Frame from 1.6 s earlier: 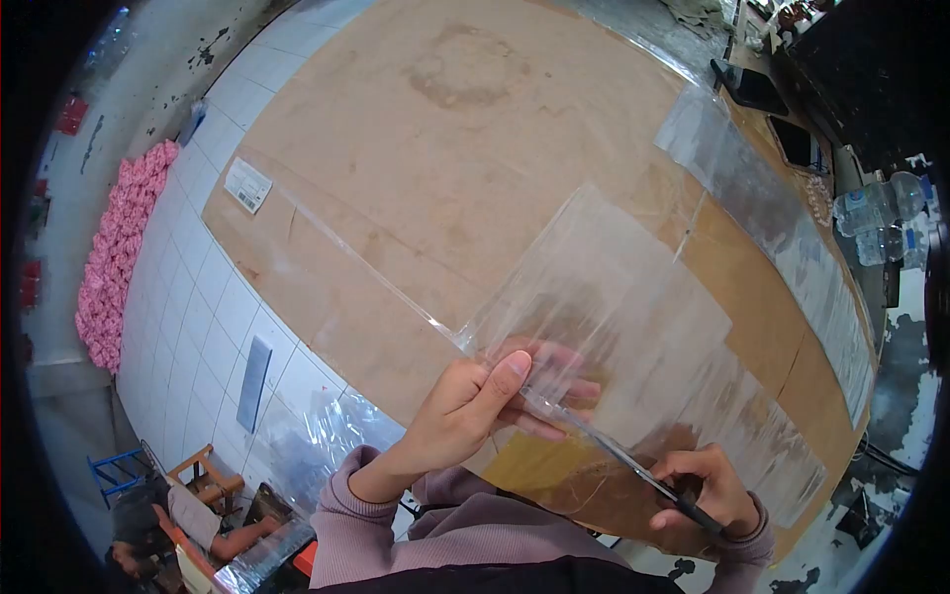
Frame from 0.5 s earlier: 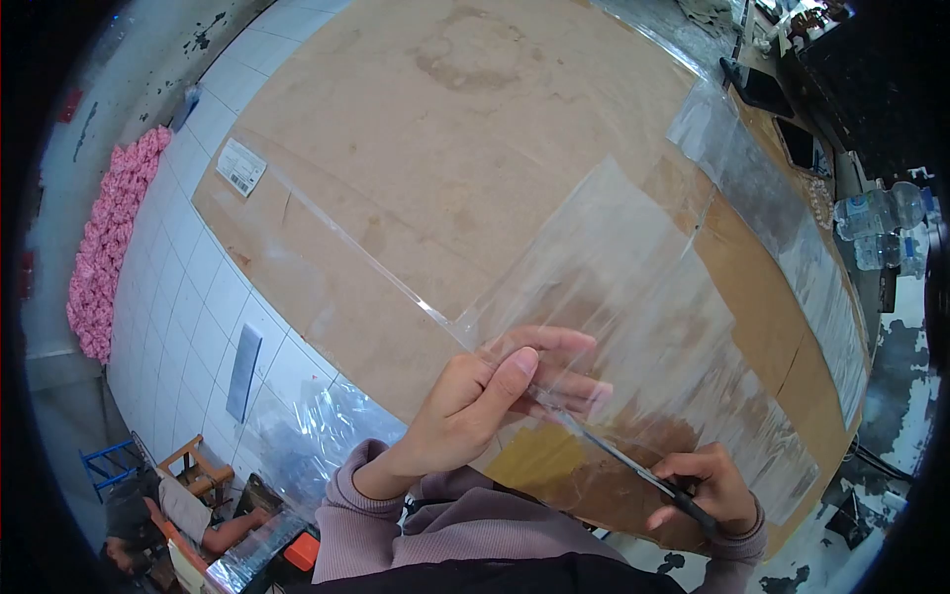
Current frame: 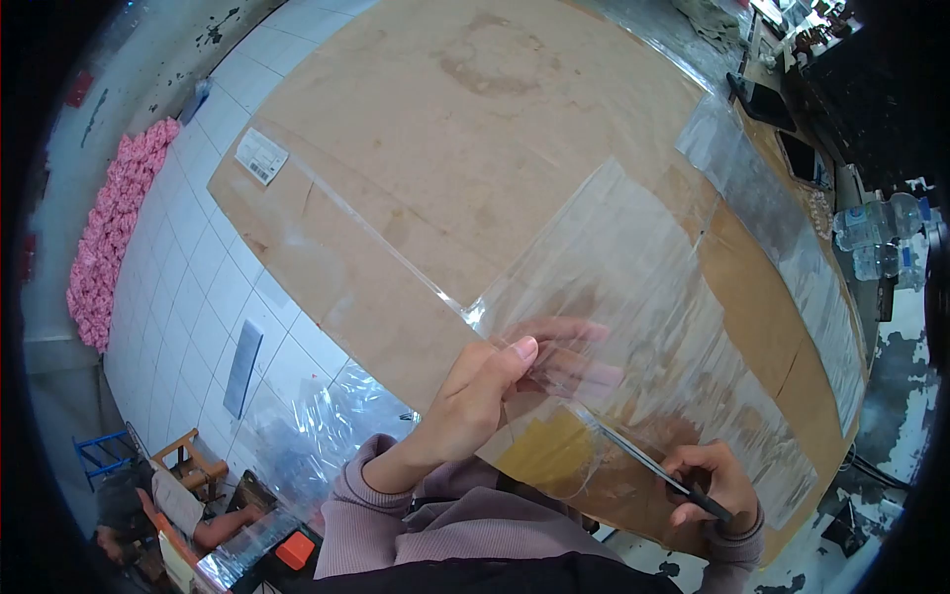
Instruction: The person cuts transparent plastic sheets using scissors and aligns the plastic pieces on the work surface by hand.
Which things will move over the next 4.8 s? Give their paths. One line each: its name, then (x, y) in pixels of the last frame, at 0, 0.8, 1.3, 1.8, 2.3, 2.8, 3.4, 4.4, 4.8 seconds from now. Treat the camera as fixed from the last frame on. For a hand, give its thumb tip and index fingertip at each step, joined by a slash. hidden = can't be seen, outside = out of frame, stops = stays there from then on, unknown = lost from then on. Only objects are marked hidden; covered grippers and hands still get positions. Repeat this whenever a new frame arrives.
black-handled scissors: (659, 471) (651, 471) (635, 465) (635, 465) (638, 461) (633, 457) (775, 391) (787, 390) (787, 390)
folded transparent plastic sheet: (653, 349) (645, 374) (634, 373) (634, 369) (647, 367) (642, 359) (688, 417) (763, 456) (755, 461)
long transparent plastic sheet: (416, 200) (400, 208) (394, 210) (398, 209) (393, 207) (388, 203) (402, 219) (515, 326) (512, 317)
left hand: (531, 336)/(590, 328) (524, 359)/(588, 350) (521, 363)/(583, 355) (520, 366)/(582, 352) (462, 299)/(541, 288) (445, 299)/(514, 300) (542, 358)/(583, 352) (667, 507)/(674, 501) (669, 483)/(655, 488)
right hand: (663, 526)/(663, 486) (652, 520)/(658, 493) (630, 514)/(646, 484) (628, 518)/(644, 481) (637, 511)/(644, 477) (647, 518)/(641, 482) (746, 427)/(773, 392) (695, 449)/(723, 421) (691, 461)/(710, 436)

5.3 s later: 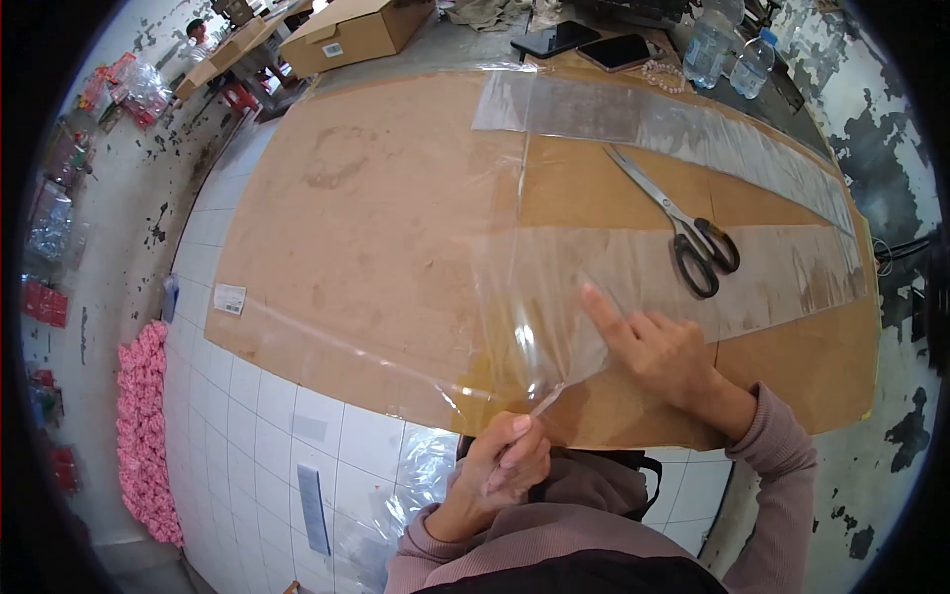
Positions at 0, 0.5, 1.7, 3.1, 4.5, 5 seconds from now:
black-handled scissors: (678, 218) (678, 218) (747, 226) (604, 445) (585, 441) (577, 432)
folded transparent plastic sheet: (683, 290) (699, 359) (615, 366) (587, 358) (574, 356) (558, 353)
long transparent plastic sheet: (364, 304) (371, 324) (347, 314) (349, 318) (343, 320) (334, 320)
left hand: (515, 411)/(501, 463) (529, 401)/(547, 373) (462, 421)/(477, 417) (462, 415)/(480, 430) (434, 410)/(471, 443) (431, 409)/(467, 444)
right hand: (622, 339)/(592, 291) (625, 433)/(604, 376) (750, 277)/(741, 227) (625, 487)/(624, 461) (606, 484)/(607, 459) (594, 478)/(603, 448)

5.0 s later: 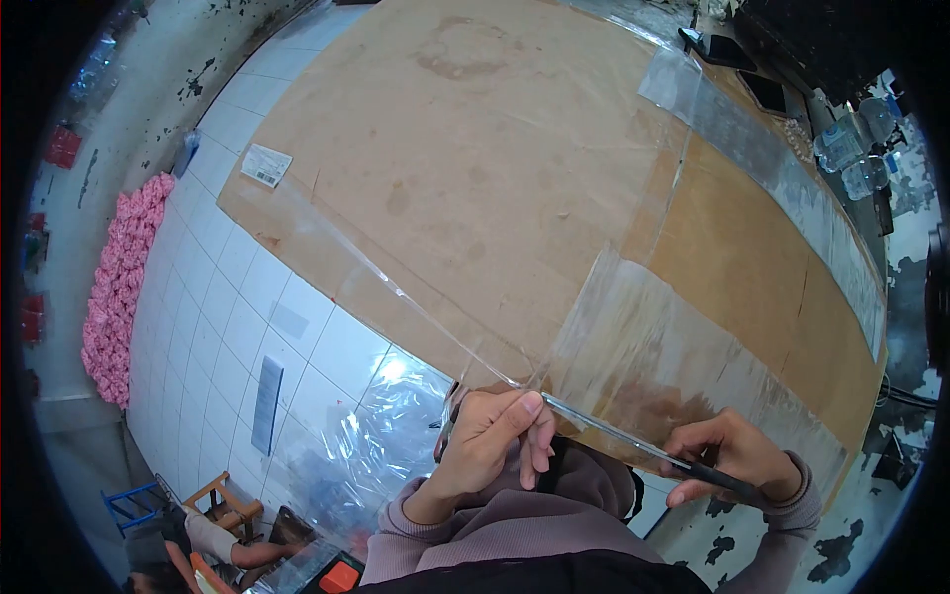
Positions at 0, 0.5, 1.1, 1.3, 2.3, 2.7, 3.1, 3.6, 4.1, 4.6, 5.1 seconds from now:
black-handled scissors: (668, 459) (666, 459) (784, 444) (785, 463) (817, 413) (742, 543) (667, 493) (663, 475) (656, 473) stops
folded transparent plastic sheet: (690, 379) (696, 379) (794, 405) (795, 412) (806, 418) (795, 413) (790, 420) (785, 418) (781, 413) stops
long transparent plastic sheet: (423, 238) (429, 240) (527, 239) (552, 239) (617, 308) (592, 311) (590, 313) (581, 310) (594, 312) (587, 304) (592, 304)
left hand: (524, 392)/(546, 440) (523, 391)/(552, 432) (672, 494)/(693, 461) (695, 487)/(729, 442) (684, 461)/(693, 455) (668, 453)/(682, 451) (658, 457)/(679, 454) (665, 464)/(671, 458) (662, 461)/(670, 443) (653, 455)/(659, 448) (663, 454)/(658, 444)
right hand: (666, 508)/(673, 477) (664, 507)/(672, 474) (792, 485)/(781, 466) (788, 496)/(779, 476) (820, 449)/(801, 430) (734, 592)/(709, 542) (640, 546)/(635, 518) (641, 529)/(638, 500) (638, 523)/(634, 491) (635, 527)/(628, 487) (646, 532)/(630, 484)

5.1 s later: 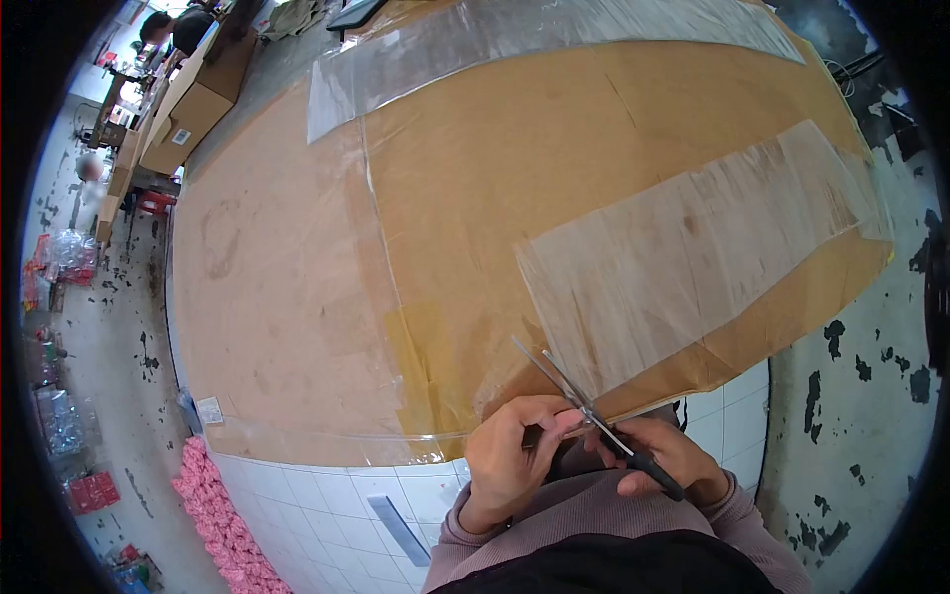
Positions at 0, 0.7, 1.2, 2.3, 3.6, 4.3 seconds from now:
black-handled scissors: (595, 420) (755, 448) (673, 269) (714, 482) (599, 447) (595, 440)
folded transparent plastic sheet: (698, 257) (693, 259) (709, 252) (694, 286) (689, 287) (685, 281)
long transparent plastic sheet: (356, 374) (357, 374) (366, 376) (365, 389) stops
left hand: (572, 414)/(546, 416) (586, 415)/(583, 413) (606, 458)/(602, 460) (565, 447)/(567, 443) (567, 447)/(584, 443) (574, 437)/(580, 434)
right hand: (615, 495)/(590, 443) (771, 491)/(742, 448) (645, 295)/(644, 283) (728, 538)/(697, 488) (615, 522)/(590, 471) (605, 511)/(584, 463)

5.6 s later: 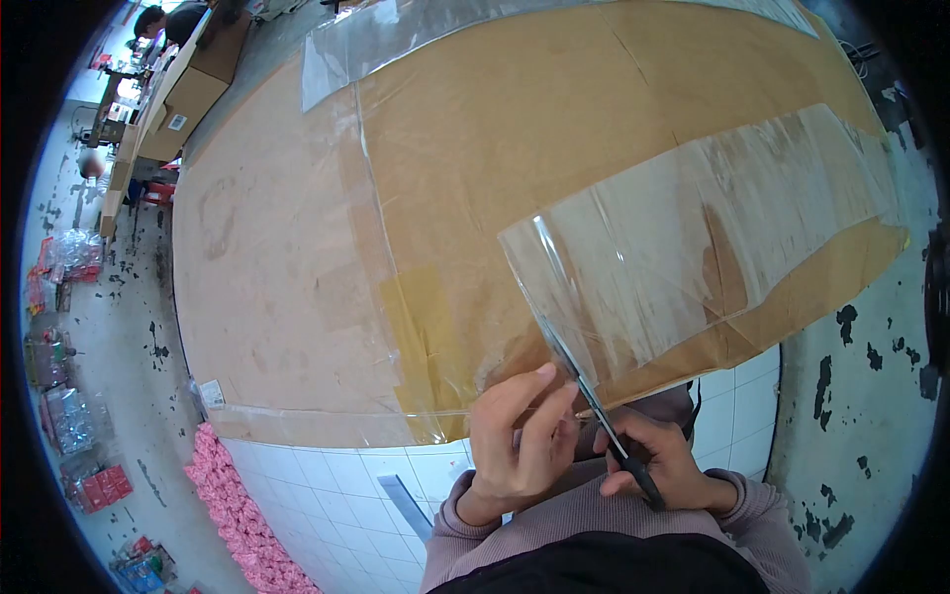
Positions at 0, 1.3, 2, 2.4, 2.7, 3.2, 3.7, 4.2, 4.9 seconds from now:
black-handled scissors: (601, 416) (666, 166) (621, 223) (433, 177) (410, 198) stops
folded transparent plastic sheet: (701, 242) (701, 242) (701, 242) (701, 242) (701, 242) (757, 176) outside outside outside
long transparent plastic sheet: (356, 364) (331, 355) (301, 371) (321, 388) (318, 387) (319, 388) (291, 393) (289, 405) (278, 405)
left hand: (562, 389)/(561, 389) (535, 360)/(523, 358) (278, 407)/(293, 424) (586, 388)/(573, 397) (582, 387)/(573, 394) (585, 391)/(576, 379) (591, 416)/(575, 401) (591, 379)/(577, 360) (601, 416)/(585, 414)
right hand: (594, 499)/(601, 448) (620, 299)/(629, 184) (601, 331)/(589, 215) (490, 185)/(448, 130) (569, 195)/(539, 126) (715, 122)/(709, 103) outside outside (731, 3)/outside

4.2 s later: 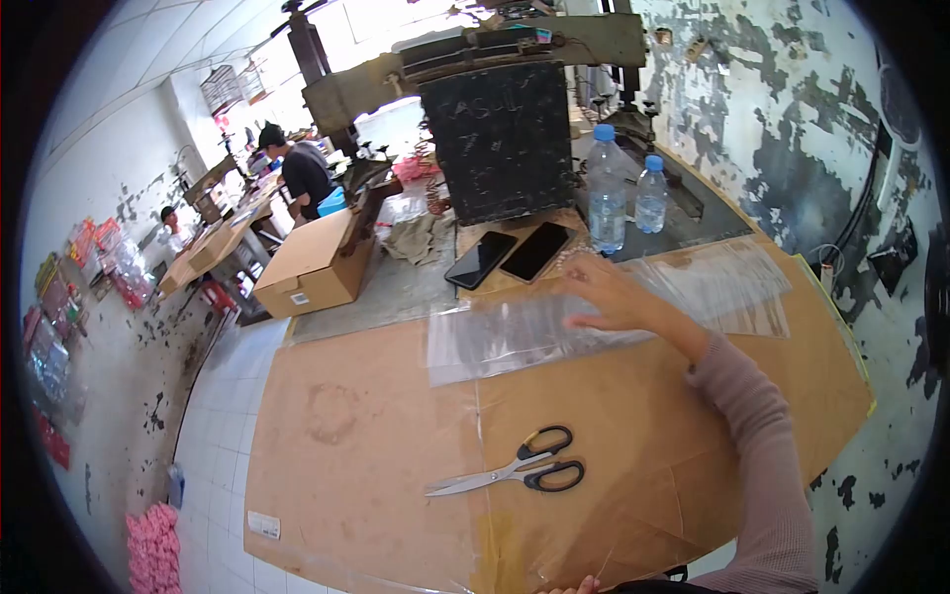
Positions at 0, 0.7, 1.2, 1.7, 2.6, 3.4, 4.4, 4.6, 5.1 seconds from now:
black-handled scissors: (508, 472) (508, 472) (508, 472) (508, 472) (508, 472) (508, 472) (550, 472) (563, 480) (716, 454)
folded transparent plastic sheet: (661, 297) (639, 300) (619, 297) stops
long transparent plastic sheet: (401, 564) (403, 563) (367, 570) (368, 556) (420, 553) (481, 576) (438, 556) (455, 535) (454, 504)
left hand: (595, 570)/(589, 558) (600, 586)/(592, 580) (752, 563)/(752, 562) (767, 575)/(758, 571) (529, 579)/(477, 564) (622, 573)/(630, 531) (544, 431)/(541, 430) (548, 420)/(545, 416) (567, 412)/(552, 412)
right hand: (569, 324)/(558, 287) (719, 310)/(703, 290) (483, 538)/(478, 560) (542, 511)/(557, 533) (636, 515)/(616, 489) (661, 509)/(661, 502) (581, 497)/(574, 475) (613, 496)/(598, 470) (735, 483)/(723, 451)

